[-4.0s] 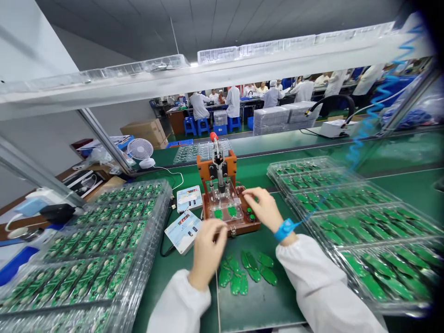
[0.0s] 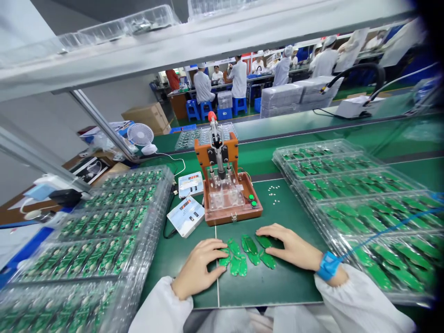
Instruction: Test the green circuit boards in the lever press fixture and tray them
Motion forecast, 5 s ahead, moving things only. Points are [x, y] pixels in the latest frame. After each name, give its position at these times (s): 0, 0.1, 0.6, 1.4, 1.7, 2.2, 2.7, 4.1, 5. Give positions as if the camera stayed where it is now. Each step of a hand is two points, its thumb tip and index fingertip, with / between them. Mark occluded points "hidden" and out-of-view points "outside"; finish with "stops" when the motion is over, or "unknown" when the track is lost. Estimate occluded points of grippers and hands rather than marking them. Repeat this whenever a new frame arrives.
red-handled press lever: [212, 117] [212, 117] [212, 117] [212, 117] [212, 117] [212, 117] [207, 113] [217, 168] [219, 172]
green oval circuit board: [225, 259] [223, 255] [219, 202] stops
green oval circuit board: [264, 241] [263, 238] [260, 229] [235, 198] stops
left hand: [225, 267]/[228, 259] [224, 259]/[225, 251] [221, 205]/[220, 202] [220, 206]/[221, 202] [218, 205]/[220, 201] [244, 235]/[246, 228] [250, 241]/[252, 232] [230, 226]/[223, 233] [198, 216]/[198, 192]
right hand: [266, 249]/[256, 235] [263, 246]/[256, 231] [259, 238]/[257, 227] [231, 204]/[231, 194] [231, 205]/[231, 197] [244, 161]/[241, 157] [200, 97]/[196, 96] [226, 184]/[215, 171] [225, 186]/[217, 174]

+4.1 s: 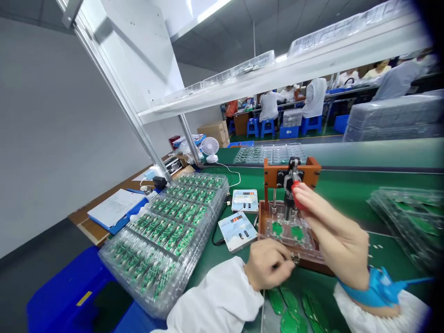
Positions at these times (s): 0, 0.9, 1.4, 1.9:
left hand: [293, 266]/[280, 270] [248, 234]/[251, 208] [250, 232]/[252, 210] [240, 239]/[247, 206]

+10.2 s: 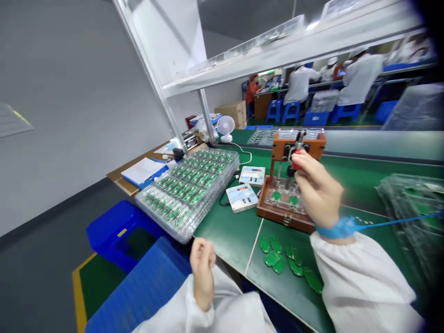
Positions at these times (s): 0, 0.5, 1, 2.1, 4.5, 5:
red-handled press lever: [298, 160] [296, 155] [294, 157] [304, 111] stops
left hand: [207, 239]/[206, 253] [301, 223]/[294, 228] [296, 221]/[290, 226] [278, 201]/[275, 209] unknown
right hand: [296, 174]/[292, 160] [295, 174]/[291, 157] [294, 172]/[288, 157] [310, 100]/[312, 117] outside outside

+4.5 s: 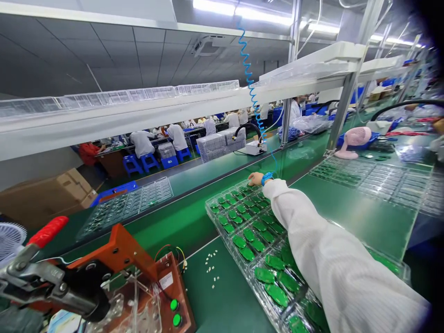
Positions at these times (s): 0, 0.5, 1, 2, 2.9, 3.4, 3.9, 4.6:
red-handled press lever: [49, 232] [49, 232] [49, 232] [49, 232] [49, 232] outside outside outside
right hand: [246, 180]/[249, 179] [257, 155]/[264, 167] outside outside/[143, 331] [146, 274]/[144, 266] outside outside outside

